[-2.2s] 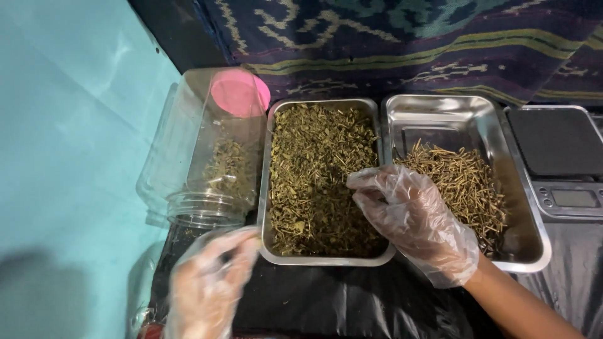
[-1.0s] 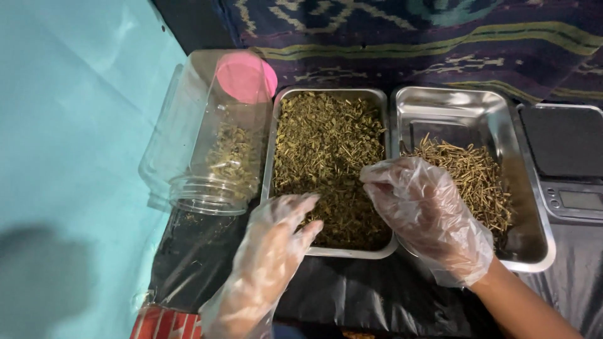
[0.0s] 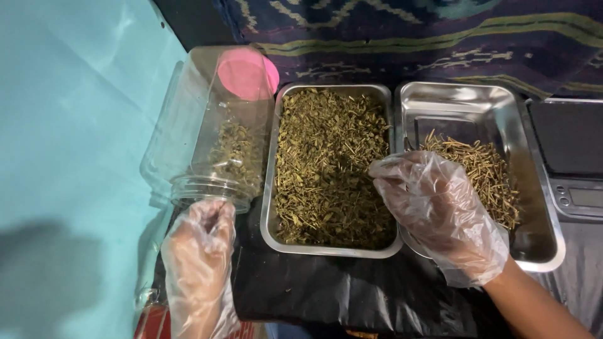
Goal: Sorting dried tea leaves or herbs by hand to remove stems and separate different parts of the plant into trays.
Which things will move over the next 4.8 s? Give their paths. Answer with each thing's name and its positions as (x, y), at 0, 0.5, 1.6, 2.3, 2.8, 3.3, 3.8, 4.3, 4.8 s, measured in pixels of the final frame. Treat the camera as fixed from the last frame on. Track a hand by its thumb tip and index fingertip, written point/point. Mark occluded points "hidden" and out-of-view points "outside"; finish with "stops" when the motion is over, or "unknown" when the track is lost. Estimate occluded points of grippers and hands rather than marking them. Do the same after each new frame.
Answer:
left hand: (226, 206)/(219, 207) (292, 212)/(266, 251) (324, 194)/(325, 186) (216, 240)/(219, 230) (238, 235)/(231, 241) (313, 185)/(310, 178) (280, 234)/(276, 220) (278, 241)/(276, 223) (292, 230)/(292, 215)
right hand: (436, 180)/(402, 160) (440, 186)/(395, 165) (415, 169)/(389, 164) (408, 185)/(391, 178) (404, 188)/(383, 179) (397, 193)/(372, 183) (379, 192)/(370, 181) (391, 201)/(375, 196) (387, 203)/(366, 188)

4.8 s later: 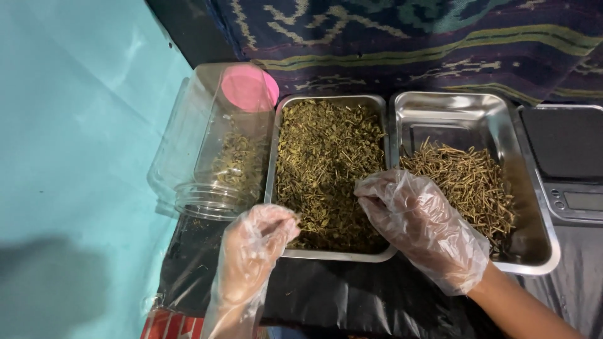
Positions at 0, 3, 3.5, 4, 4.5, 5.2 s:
left hand: (291, 233)/(290, 219) (336, 145)/(350, 139) (319, 153)/(329, 142) (338, 196)/(342, 165) (334, 168)/(336, 156) (337, 167)/(337, 156)
right hand: (379, 205)/(360, 191) (344, 192)/(351, 182) (454, 105)/(361, 148) (440, 139)/(389, 151) (474, 116)/(404, 128) (480, 96)/(394, 126)

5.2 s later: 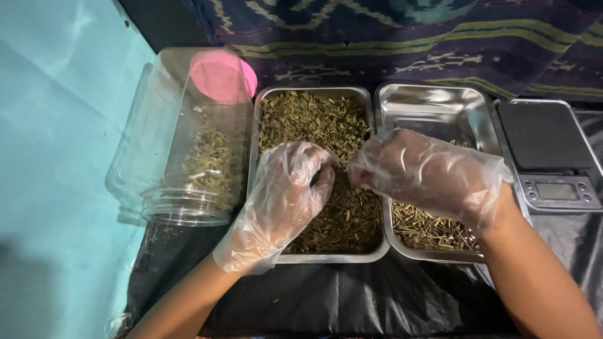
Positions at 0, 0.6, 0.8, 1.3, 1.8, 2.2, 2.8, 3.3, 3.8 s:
left hand: (328, 169)/(329, 158) (337, 177)/(336, 175) (329, 166)/(333, 160) (319, 161)/(328, 153) (316, 159)/(329, 145) (316, 157)/(329, 147) (348, 187)/(340, 178) (317, 159)/(321, 149) (319, 158)/(325, 151)
right hand: (478, 96)/(390, 127) (448, 121)/(390, 125) (423, 159)/(429, 153) (376, 156)/(352, 162) (392, 138)/(366, 152) (381, 156)/(360, 160) (462, 134)/(382, 153) (450, 137)/(385, 138) (389, 138)/(363, 136)

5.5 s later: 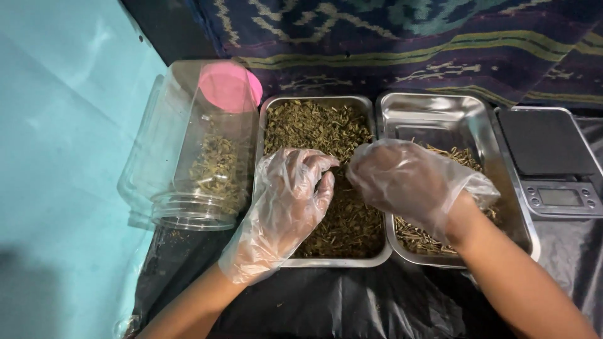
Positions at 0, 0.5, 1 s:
right hand: (385, 171)/(369, 161) (405, 169)/(405, 151) (373, 145)/(362, 143)

